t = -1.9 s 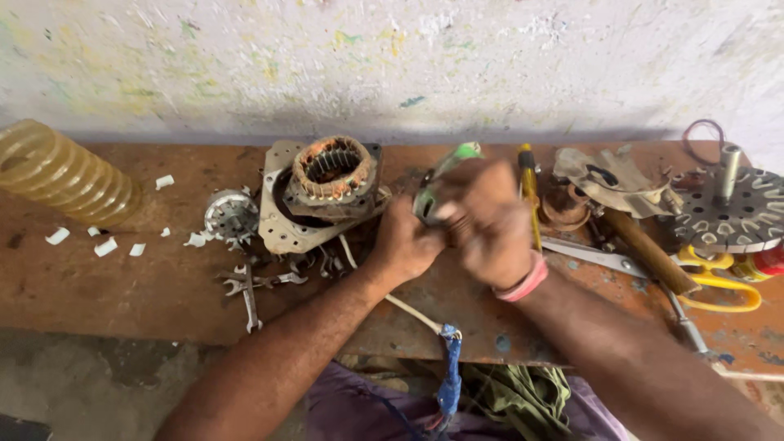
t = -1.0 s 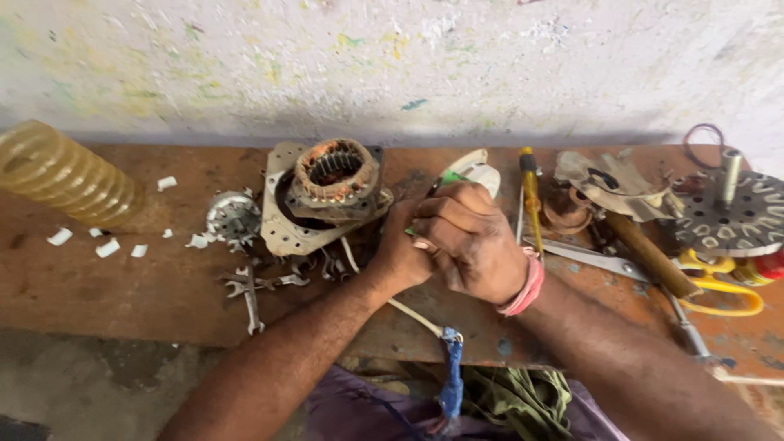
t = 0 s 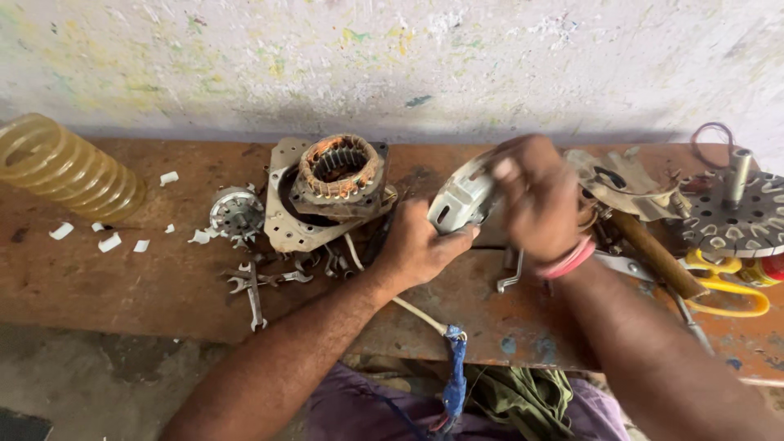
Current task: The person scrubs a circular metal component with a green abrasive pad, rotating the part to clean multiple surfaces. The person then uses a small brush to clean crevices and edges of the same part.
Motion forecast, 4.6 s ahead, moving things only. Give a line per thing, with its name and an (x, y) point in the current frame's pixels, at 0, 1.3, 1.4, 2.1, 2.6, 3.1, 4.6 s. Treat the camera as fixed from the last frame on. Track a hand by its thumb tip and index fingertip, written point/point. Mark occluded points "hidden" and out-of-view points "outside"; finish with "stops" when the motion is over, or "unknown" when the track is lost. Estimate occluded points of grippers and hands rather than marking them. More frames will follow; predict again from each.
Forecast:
round silver motor end cover: (467, 196) (467, 201) (472, 197) (462, 192) (466, 203) (473, 196) (476, 181)
green-backed sandpaper piece: (495, 159) (506, 152) (507, 151) hidden hidden (503, 156) (458, 179)
left hand: (470, 234)/(466, 223) (471, 237)/(461, 229) (472, 233)/(463, 222) (475, 236)/(467, 227) (471, 237)/(466, 228) (470, 234)/(463, 222) (461, 232)/(462, 205)
right hand: (491, 164)/(487, 170) (485, 174)/(478, 179) (495, 155)/(493, 165) (474, 188)/(470, 198) (475, 192)/(471, 188) (497, 156)/(495, 165) (463, 221)/(464, 220)

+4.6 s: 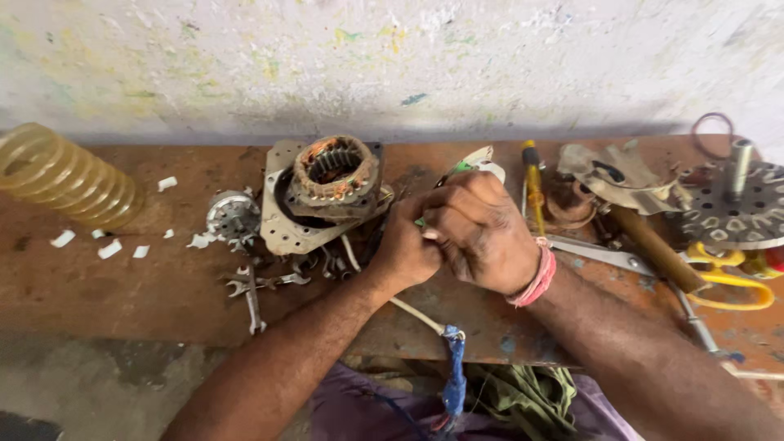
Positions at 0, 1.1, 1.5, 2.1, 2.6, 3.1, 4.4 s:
round silver motor end cover: (469, 178) (458, 194) (467, 193) (467, 198) (460, 184) (450, 192) (445, 193)
green-backed sandpaper piece: (451, 176) (488, 152) (496, 154) (558, 132) (544, 140) (474, 147) (465, 152)
left hand: (455, 229)/(456, 202) (462, 228)/(459, 213) (466, 230)/(462, 214) (451, 234)/(468, 210) (464, 217)/(456, 180) (461, 217)/(462, 198) (456, 218)/(457, 194)
right hand: (457, 218)/(458, 218) (488, 154)/(488, 164) (506, 141)/(499, 155) (579, 111)/(561, 124) (574, 112)/(551, 128) (478, 157)/(475, 143) (468, 172)/(459, 171)

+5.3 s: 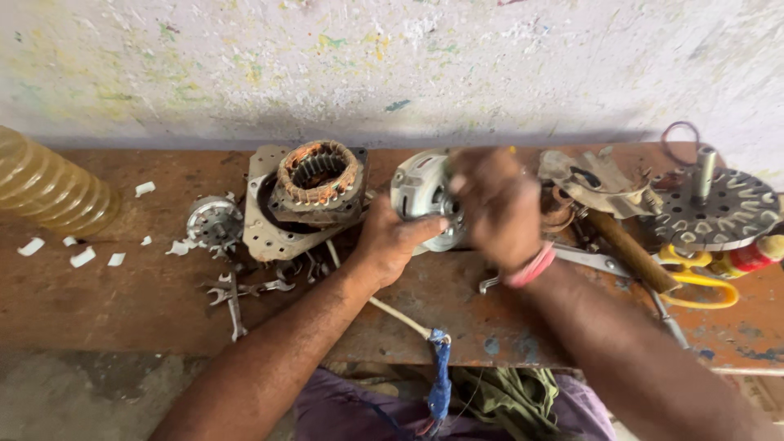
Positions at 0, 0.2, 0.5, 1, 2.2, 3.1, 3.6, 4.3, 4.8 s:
green-backed sandpaper piece: (451, 165) (449, 161) (458, 159) (461, 154) (444, 168) (461, 159) (429, 174) (433, 177) (465, 161)
left hand: (439, 224)/(438, 196) (440, 226)/(438, 202) (438, 227)/(440, 198) (444, 220)/(444, 193) (438, 229)/(437, 177) (443, 236)/(442, 180) (437, 234)/(445, 184) (438, 236)/(443, 180) (445, 240)/(443, 180)
right hand: (446, 176)/(439, 166) (443, 178)/(439, 177) (443, 174)/(446, 173) (466, 164)/(465, 157) (445, 175)/(441, 167) (457, 173)/(447, 169) (434, 198)/(430, 191) (438, 202)/(437, 197) (461, 177)/(452, 171)

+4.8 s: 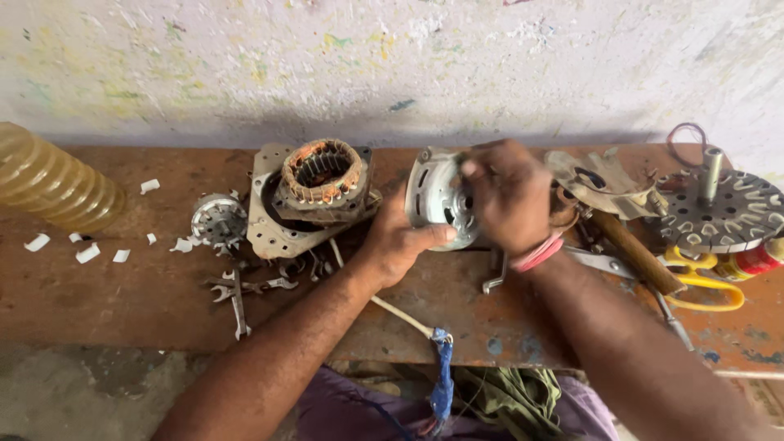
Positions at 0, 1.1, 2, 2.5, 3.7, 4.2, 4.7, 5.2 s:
green-backed sandpaper piece: (467, 157) (437, 177) (465, 165) (465, 164) (449, 169) (448, 174) (465, 164) (436, 185)
left hand: (447, 237)/(445, 177) (440, 235)/(441, 174) (430, 216)/(440, 186) (446, 223)/(446, 187) (452, 223)/(450, 202) (450, 223)/(447, 203) (448, 227)/(446, 205) (447, 226)/(446, 211)
right hand: (463, 173)/(454, 167) (449, 183)/(439, 178) (466, 176)/(462, 164) (467, 173)/(468, 158) (460, 184)/(443, 166) (459, 194)/(443, 173) (461, 182)/(453, 169) (454, 182)/(444, 178)

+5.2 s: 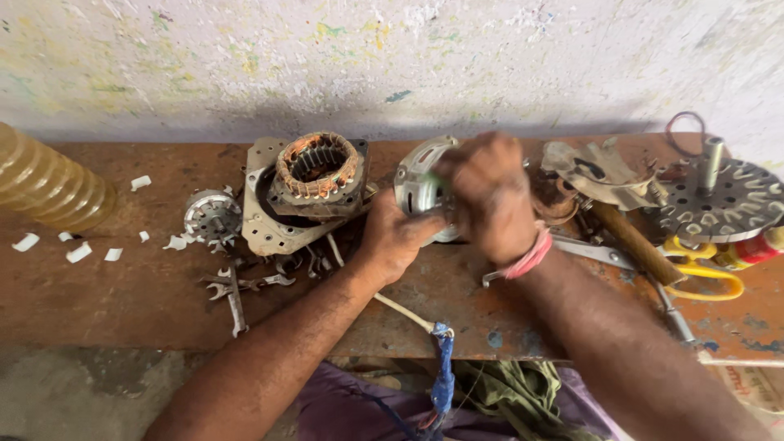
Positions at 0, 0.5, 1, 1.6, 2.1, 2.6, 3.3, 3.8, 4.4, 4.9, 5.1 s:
round silver motor end cover: (432, 189) (441, 190) (431, 189) (439, 192) (442, 190) (439, 193) (443, 190) (447, 177) (455, 186) (452, 187) (445, 177)
green-backed sandpaper piece: (437, 175) (473, 157) (446, 166) (468, 160) (477, 155) (472, 158) (508, 127) (420, 176) (483, 142) (483, 142) (414, 206)
left hand: (448, 217)/(447, 202) (449, 216)/(449, 198) (448, 217)/(446, 196) (449, 220)/(449, 194) (452, 220)/(452, 196) (451, 221)/(451, 197) (450, 220)/(449, 193) (443, 215)/(446, 196) (460, 226)/(460, 210) stops
right hand: (457, 171)/(446, 168) (470, 163)/(462, 156) (476, 162)/(461, 159) (476, 158)/(468, 155) (487, 162)/(472, 157) (485, 163)/(471, 159) (511, 124)/(504, 120) (446, 199)/(433, 203) (472, 147)/(472, 154) (476, 134)/(476, 146) (444, 198)/(439, 201)

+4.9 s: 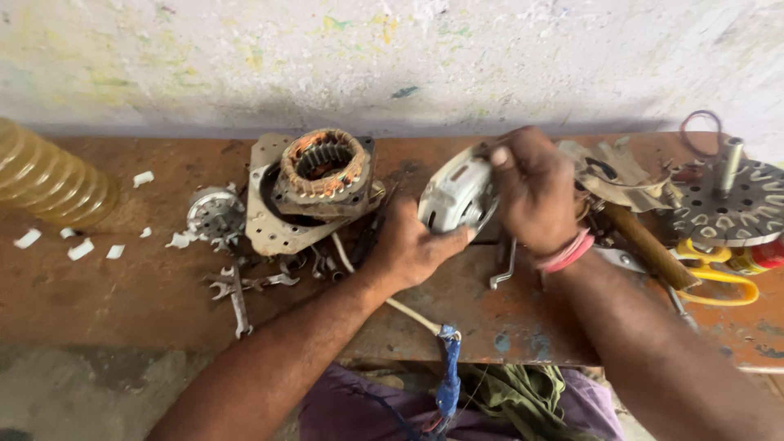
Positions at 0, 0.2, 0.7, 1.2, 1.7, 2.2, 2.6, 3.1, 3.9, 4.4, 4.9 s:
round silver motor end cover: (461, 192) (453, 183) (452, 193) (459, 193) (452, 196) (450, 179) (450, 180) (453, 181) (470, 198) (463, 191) (468, 208)
green-backed sandpaper piece: (492, 147) (422, 212) (463, 175) (493, 147) (483, 160) (422, 194) (437, 188) (434, 192) (534, 141) (517, 147) (483, 152)
left hand: (467, 231)/(466, 210) (463, 231)/(465, 216) (463, 235)/(466, 220) (464, 228)/(464, 210) (462, 230)/(462, 198) (450, 220)/(449, 195) (448, 228)/(447, 205) (458, 224)/(453, 204) (473, 244)/(465, 193) (472, 239)/(465, 204) (475, 240)/(465, 184)
right hand: (485, 139)/(485, 152) (453, 205)/(447, 207) (454, 193)/(458, 189) (490, 152)/(485, 165) (482, 156)/(475, 153) (443, 205)/(437, 198) (441, 216)/(435, 202) (449, 221)/(444, 211) (556, 128)/(535, 138) (526, 134)/(509, 138) (491, 154)/(481, 151)

